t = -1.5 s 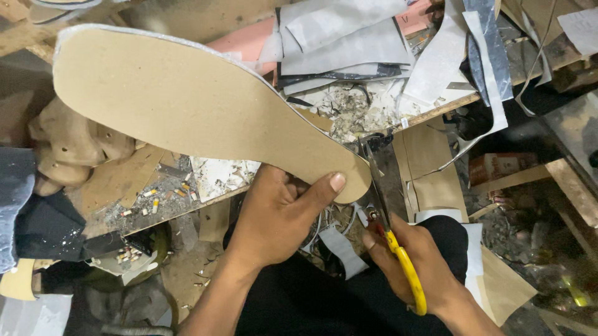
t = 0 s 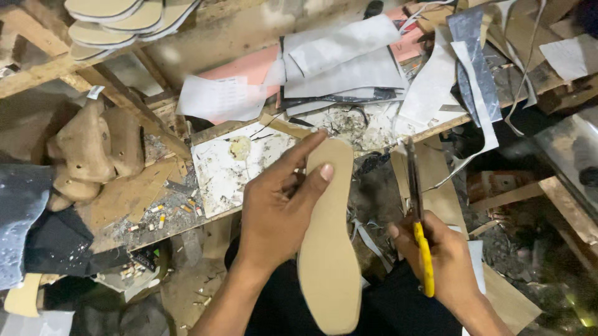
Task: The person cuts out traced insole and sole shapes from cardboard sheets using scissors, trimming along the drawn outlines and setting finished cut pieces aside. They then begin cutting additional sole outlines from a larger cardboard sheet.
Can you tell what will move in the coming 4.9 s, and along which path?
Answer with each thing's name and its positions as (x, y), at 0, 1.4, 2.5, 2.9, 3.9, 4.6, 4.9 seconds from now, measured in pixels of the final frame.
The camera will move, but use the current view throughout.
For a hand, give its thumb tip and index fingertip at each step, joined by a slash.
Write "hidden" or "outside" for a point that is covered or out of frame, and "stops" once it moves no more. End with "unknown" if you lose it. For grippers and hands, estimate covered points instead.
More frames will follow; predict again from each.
yellow and red handled scissors: (418, 224) (379, 244) (371, 220) (374, 226) (421, 242) (338, 266) (346, 242)
tan cardboard insole: (327, 238) (267, 180) (338, 231) (317, 222) outside stops
left hand: (329, 173)/(321, 136) (347, 215)/(337, 202) (329, 191)/(333, 182) (325, 197)/(326, 183) outside (313, 148)/(306, 127) (312, 149)/(308, 130)
right hand: (393, 234)/(403, 234) (356, 294)/(387, 238) (363, 258)/(378, 190) (372, 264)/(393, 223) (411, 256)/(416, 235) (344, 281)/(351, 273) (339, 247)/(342, 250)

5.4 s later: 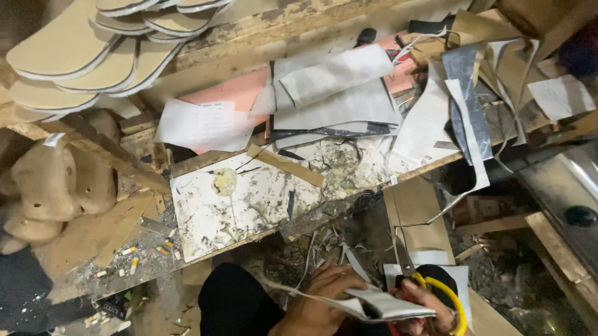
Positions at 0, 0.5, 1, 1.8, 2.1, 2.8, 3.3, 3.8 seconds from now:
yellow and red handled scissors: (416, 280) (386, 291) (379, 320) (377, 325) (378, 326) (383, 323) (381, 322) (388, 324)
cardboard insole piece with traced outline: (374, 304) (271, 186) (268, 185) (258, 191) (259, 191) (287, 210) (282, 226) (303, 243)
left hand: (362, 302)/(363, 278) (315, 213)/(291, 174) (331, 259)/(302, 205) (342, 267)/(320, 232) (341, 272)/(324, 245) (353, 301)/(331, 252) (315, 266)/(304, 233) (332, 282)/(325, 252)
right hand: (407, 281)/(390, 296) (384, 303)/(371, 284) outside/(350, 306) outside/(348, 314) outside/(348, 321) outside/(355, 296) outside/(365, 322) outside/(363, 312)

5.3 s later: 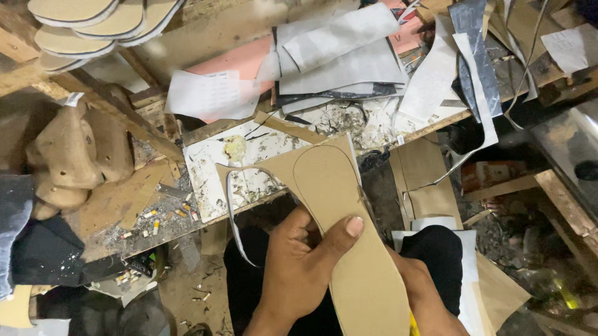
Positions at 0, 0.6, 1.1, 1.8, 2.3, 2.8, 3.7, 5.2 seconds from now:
yellow and red handled scissors: (404, 299) (381, 241) (390, 266) (397, 254) (406, 257) (426, 264) (392, 238) (412, 255)
cardboard insole piece with traced outline: (353, 247) (359, 265) (356, 278) (336, 284) (325, 292) (302, 292) (227, 222) (215, 128)
left hand: (351, 221)/(351, 216) (354, 216)/(354, 213) (356, 214)/(362, 211) (362, 222)/(366, 229) (370, 239)/(371, 242) (370, 248)/(358, 256) (359, 191)/(353, 180) (364, 205)/(365, 202)
right hand: (365, 295)/(355, 239) (366, 283)/(356, 238) (364, 271)/(353, 236) (381, 275)/(367, 248) (394, 280)/(388, 235) (416, 284)/(419, 273) (363, 248)/(359, 221) (395, 274)/(385, 248)

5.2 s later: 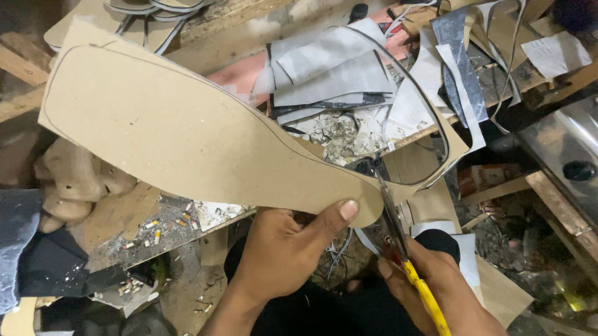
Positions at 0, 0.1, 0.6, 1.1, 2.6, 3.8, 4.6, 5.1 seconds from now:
yellow and red handled scissors: (404, 257) (405, 260) (410, 270) (408, 272) (420, 293) (385, 255) (381, 261) (379, 264)
cardboard insole piece with traced outline: (210, 140) (211, 131) (244, 117) (284, 135) (345, 219) (347, 251) (338, 271) (332, 275)
left hand: (349, 207)/(352, 205) (347, 208)/(350, 208) (338, 221)/(343, 217) (350, 245)/(358, 229) (353, 226)/(347, 209) (333, 220)/(328, 207) (331, 216)/(330, 196) (324, 214)/(330, 195)
right hand: (388, 276)/(378, 251) (388, 277)/(379, 254) (401, 287)/(410, 284) (393, 280)/(388, 270) (392, 296)/(384, 244) (376, 269)/(357, 245) (371, 282)/(365, 260) (365, 279)/(359, 260)

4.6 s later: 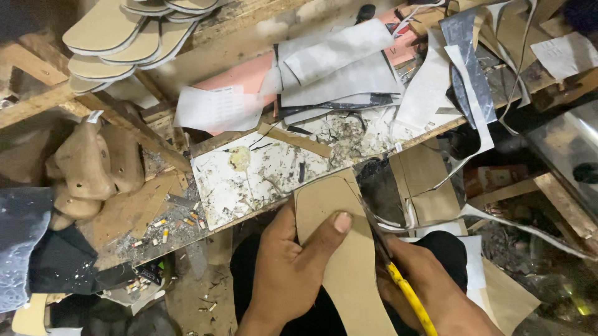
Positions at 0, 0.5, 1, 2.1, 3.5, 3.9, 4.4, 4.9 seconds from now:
yellow and red handled scissors: (389, 261) (386, 265) (392, 253) (430, 265) (375, 219) (381, 226) (390, 235) (401, 220)
cardboard insole piece with traced outline: (348, 271) (342, 274) (344, 285) (299, 289) (235, 184) (230, 159) (244, 137) (292, 153)
left hand: (341, 217)/(339, 196) (334, 214)/(339, 196) (355, 225)/(360, 209) (361, 243)/(358, 240) (329, 183)/(332, 175) (324, 188)/(323, 175) (326, 190)/(329, 180) (346, 212)/(345, 189)
right hand: (378, 283)/(372, 261) (373, 279)/(367, 261) (369, 274)/(357, 240) (417, 281)/(437, 280) (352, 230)/(350, 222) (365, 242)/(369, 239) (377, 252)/(379, 248) (384, 233)/(381, 233)

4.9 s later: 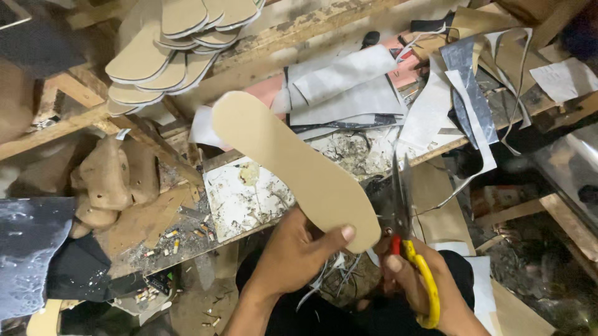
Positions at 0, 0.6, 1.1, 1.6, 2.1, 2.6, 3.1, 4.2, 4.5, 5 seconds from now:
yellow and red handled scissors: (405, 238) (396, 244) (397, 261) (412, 274) (484, 293) (416, 279) (409, 280) (387, 198) (408, 217) (482, 222)
cardboard insole piece with traced outline: (299, 170) (338, 260) (225, 49) (164, 6) stops
white-backed cardboard strip with sole outline: (344, 75) (344, 75) (344, 75) (344, 75) (344, 75) (344, 75) (317, 98) (314, 152) (336, 183) (416, 227)
stack of large grey-white sheets: (348, 105) (348, 105) (348, 105) (348, 105) (348, 105) (348, 103) (326, 127) (313, 122) stops
left hand: (350, 229)/(349, 206) (350, 220)/(356, 208) (185, 129)/(153, 99) (356, 255)/(362, 204) (378, 282)/(385, 259) (308, 110)/(282, 105) (273, 138)/(251, 119) (319, 192)/(305, 169) (321, 218)/(310, 199) (369, 261)/(360, 235)
right hand: (388, 250)/(386, 250) (389, 268)/(398, 247) (380, 276)/(389, 276) (391, 289)/(397, 288) (423, 287)/(417, 276) (392, 272)/(395, 278) (381, 275)/(387, 277) (367, 201)/(356, 209) (379, 237)/(385, 228) (439, 234)/(435, 216)

